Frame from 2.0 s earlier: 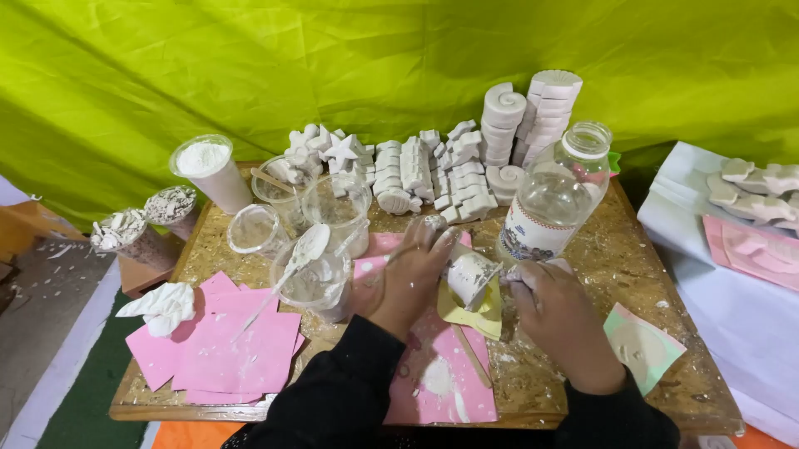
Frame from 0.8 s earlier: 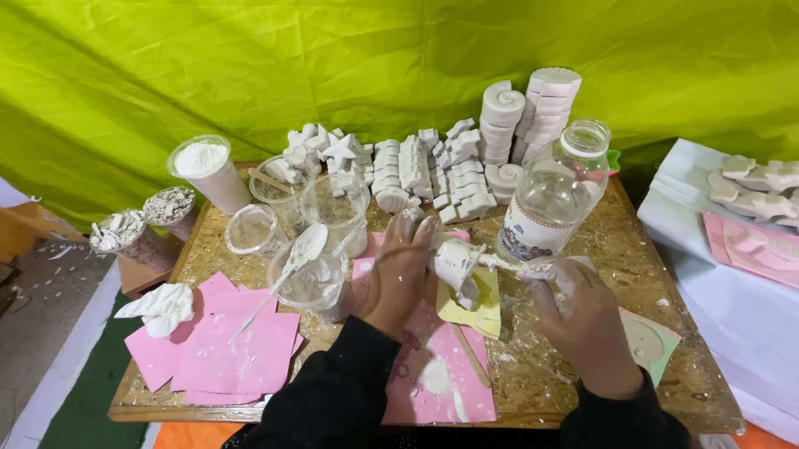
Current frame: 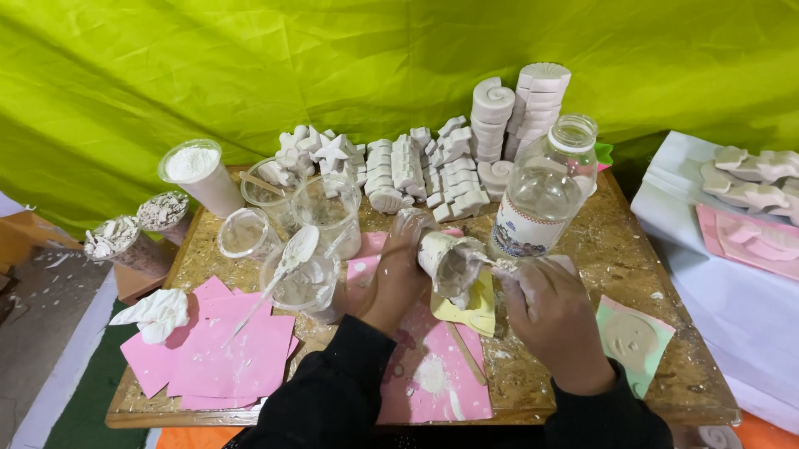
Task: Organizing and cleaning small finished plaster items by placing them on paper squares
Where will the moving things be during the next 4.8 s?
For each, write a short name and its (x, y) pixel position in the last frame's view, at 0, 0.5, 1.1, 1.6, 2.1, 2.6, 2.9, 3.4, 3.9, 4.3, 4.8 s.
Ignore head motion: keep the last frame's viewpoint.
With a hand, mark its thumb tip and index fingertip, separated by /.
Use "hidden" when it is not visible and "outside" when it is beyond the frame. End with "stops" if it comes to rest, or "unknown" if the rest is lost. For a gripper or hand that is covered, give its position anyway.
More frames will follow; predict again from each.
small plaster-coated paper cup: (448, 259) (455, 273) (452, 269) (450, 258) (453, 255) (435, 234) (415, 218) (423, 221) (429, 225) (442, 231) (442, 230)
plaster-coated mixing spoon: (492, 263) (493, 269) (495, 282) (493, 274) (489, 291) (502, 271) (499, 263) (486, 276) (483, 280) stops
left hand: (434, 252)/(452, 230) (436, 267)/(445, 231) (428, 263)/(433, 231) (430, 248)/(427, 228) (428, 259)/(422, 214) (405, 246)/(396, 220) (414, 233)/(387, 210) (416, 237)/(400, 200) (418, 242)/(413, 223) (439, 262)/(427, 227) (437, 255)/(425, 229)
right hand: (512, 281)/(519, 268) (501, 282)/(500, 274) (494, 293)/(501, 266) (504, 285)/(506, 284) (499, 291)/(495, 292) (535, 277)/(531, 271) (533, 261)/(534, 266) (498, 288)/(503, 281) (502, 298)/(493, 281) (504, 298)/(492, 278) (496, 295)/(496, 280)

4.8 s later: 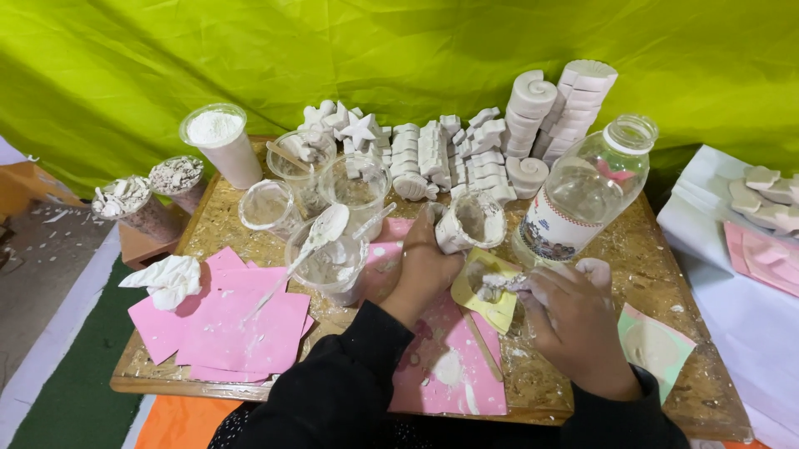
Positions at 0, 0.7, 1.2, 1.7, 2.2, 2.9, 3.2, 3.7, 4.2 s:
small plaster-coated paper cup: (471, 223) (470, 223) (477, 231) (473, 232) (475, 235) (469, 236) (477, 258) (485, 275) (487, 283)
plaster-coated mixing spoon: (513, 283) (521, 277) (518, 280) (535, 269) (518, 281) (595, 262) (543, 283) (521, 298) (530, 294)
left hand: (463, 248)/(453, 221) (463, 253)/(454, 222) (467, 263)/(457, 227) (466, 262)/(455, 229) (469, 262)/(459, 229) (458, 254)/(457, 219) (478, 254)/(470, 225) (478, 265)/(475, 231) (485, 273)/(479, 231)
right hand: (525, 295)/(523, 279) (547, 281)/(554, 261) (530, 290)/(531, 288) (566, 269)/(564, 289) (535, 282)/(543, 302) (663, 270)/(633, 272) (577, 302)/(576, 294) (527, 295)/(533, 318) (540, 293)/(542, 313)

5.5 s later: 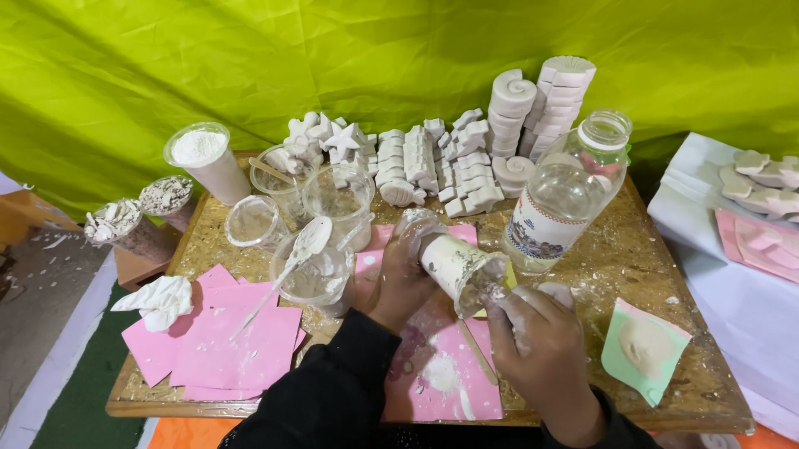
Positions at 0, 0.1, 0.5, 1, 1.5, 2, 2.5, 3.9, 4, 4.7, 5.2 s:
small plaster-coated paper cup: (464, 272) (465, 270) (462, 264) (454, 246) (434, 216) (448, 224) (451, 226) (431, 225) stops
plaster-coated mixing spoon: (501, 297) (499, 303) (497, 300) (515, 281) (557, 268) (515, 279) (512, 283) (513, 273) stops
left hand: (455, 261)/(447, 232) (450, 258)/(447, 232) (438, 249)/(447, 233) (437, 249)/(435, 227) (439, 230)/(411, 205) (446, 253)/(440, 221) (450, 255)/(441, 220) (463, 246)/(436, 213) stops
right hand: (493, 307)/(496, 306) (487, 315)/(497, 301) (488, 298)/(486, 312) (540, 288)/(538, 293) (592, 274)/(589, 281) (533, 293)/(541, 284) (538, 304)/(532, 281) (538, 284)/(535, 273) (538, 288)/(530, 271) (521, 291)/(522, 275) (521, 288)/(528, 276)

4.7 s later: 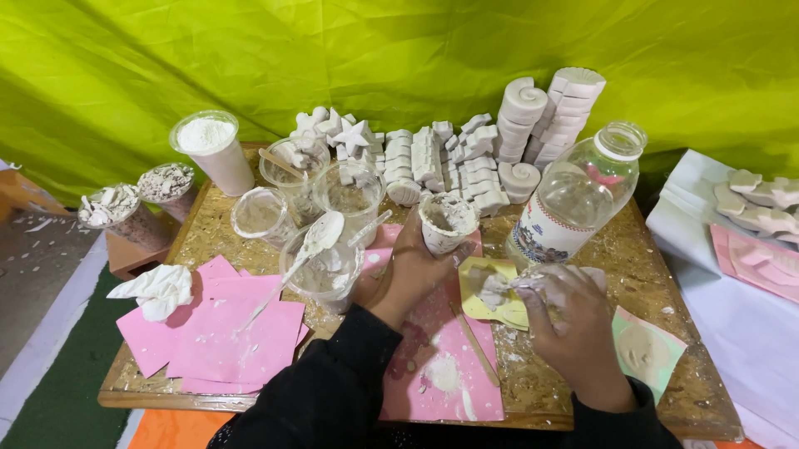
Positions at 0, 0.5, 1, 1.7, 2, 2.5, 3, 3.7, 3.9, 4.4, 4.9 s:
small plaster-coated paper cup: (447, 223) (447, 225) (447, 226) (446, 227) (445, 228) (443, 226) (435, 234) (443, 242) stops
left hand: (472, 245)/(447, 223) (474, 248)/(448, 218) (473, 247)/(448, 224) (475, 247)/(445, 209) (472, 245)/(447, 228) (471, 246)/(449, 222) (470, 258)/(428, 205) (477, 266)/(435, 200) (479, 278)/(448, 216) (500, 284)/(504, 271) (499, 282)/(496, 272)
right hand: (528, 295)/(528, 279) (527, 292)/(534, 280) (532, 289)/(536, 279) (536, 290)/(541, 272) (528, 282)/(541, 298) (531, 286)/(533, 276) (541, 287)/(536, 285) (532, 285)/(533, 285) (529, 281)/(542, 304) (508, 291)/(522, 297) (515, 298)/(522, 275)

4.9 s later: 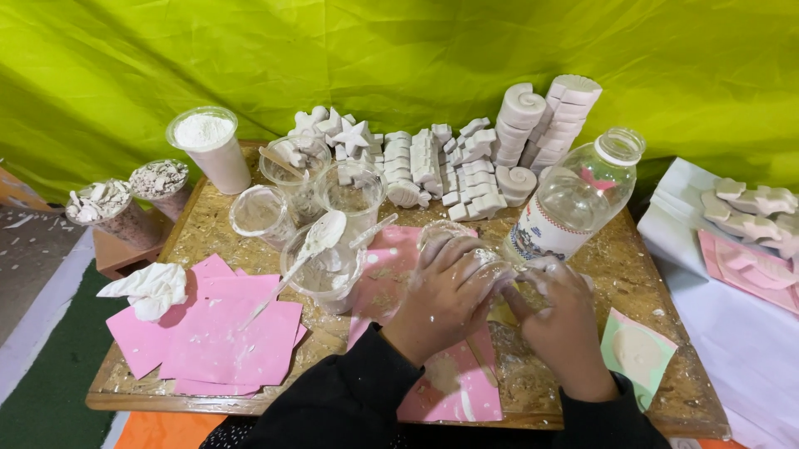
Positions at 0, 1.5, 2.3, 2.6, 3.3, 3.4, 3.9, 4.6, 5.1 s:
plaster-coated mixing spoon: (516, 274) (508, 276) (513, 266) (487, 273) (485, 270) (484, 270) (484, 267) stops
wooden craft stick: (481, 358) (481, 358) (481, 358) (481, 358) (485, 332) (488, 330) (511, 293) (516, 285) (517, 285)
left hand: (505, 281)/(502, 270) (466, 268)/(471, 243) (481, 268)/(484, 266) (466, 257)/(474, 246) (461, 256)/(465, 238) (460, 259)/(462, 247) (462, 253)/(467, 240) (461, 250)/(470, 242) (477, 255)/(486, 250)
right hand: (515, 298)/(522, 276) (516, 291)/(519, 286) (533, 295)/(548, 273) (495, 343)/(498, 325) (478, 362)/(496, 356) (488, 350)/(496, 342) (532, 312)/(534, 294) (535, 307)/(540, 282) (535, 303)/(541, 276)

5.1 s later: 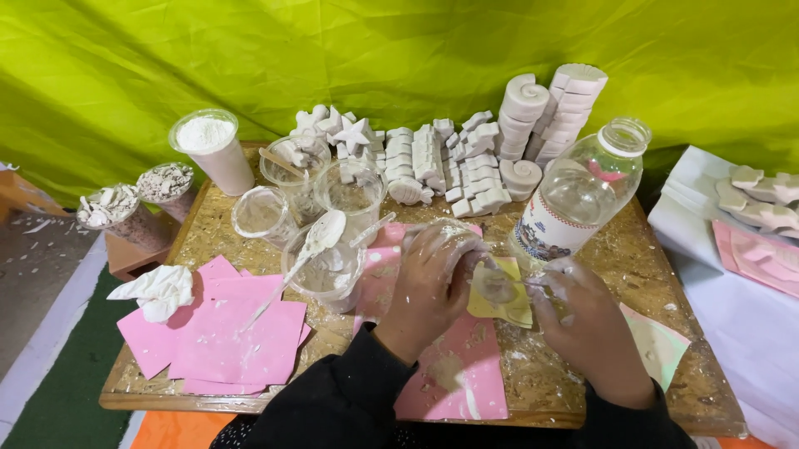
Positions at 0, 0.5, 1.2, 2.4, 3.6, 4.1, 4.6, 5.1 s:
plaster-coated mixing spoon: (484, 262) (442, 244) hidden hidden hidden hidden hidden hidden
yellow silicone mold: (498, 291) (498, 291) (498, 291) (505, 324) (433, 381) (438, 373) stops
wooden craft stick: (518, 282) (522, 277) (494, 342) hidden hidden hidden hidden hidden
left hand: (474, 253)/(483, 248) (420, 262)/(416, 253) (463, 279)/(470, 253) (480, 368)/(478, 361) (388, 358)/(368, 385) (395, 354)/(378, 366) (397, 353)/(389, 360) (398, 352)/(380, 368)
right hand: (538, 299)/(544, 272) (545, 299)/(559, 301) (527, 308)/(530, 294) (549, 334)/(562, 293) (474, 369)/(509, 308) (475, 361)/(479, 350) (481, 363)/(492, 366) (470, 364)/(502, 309)

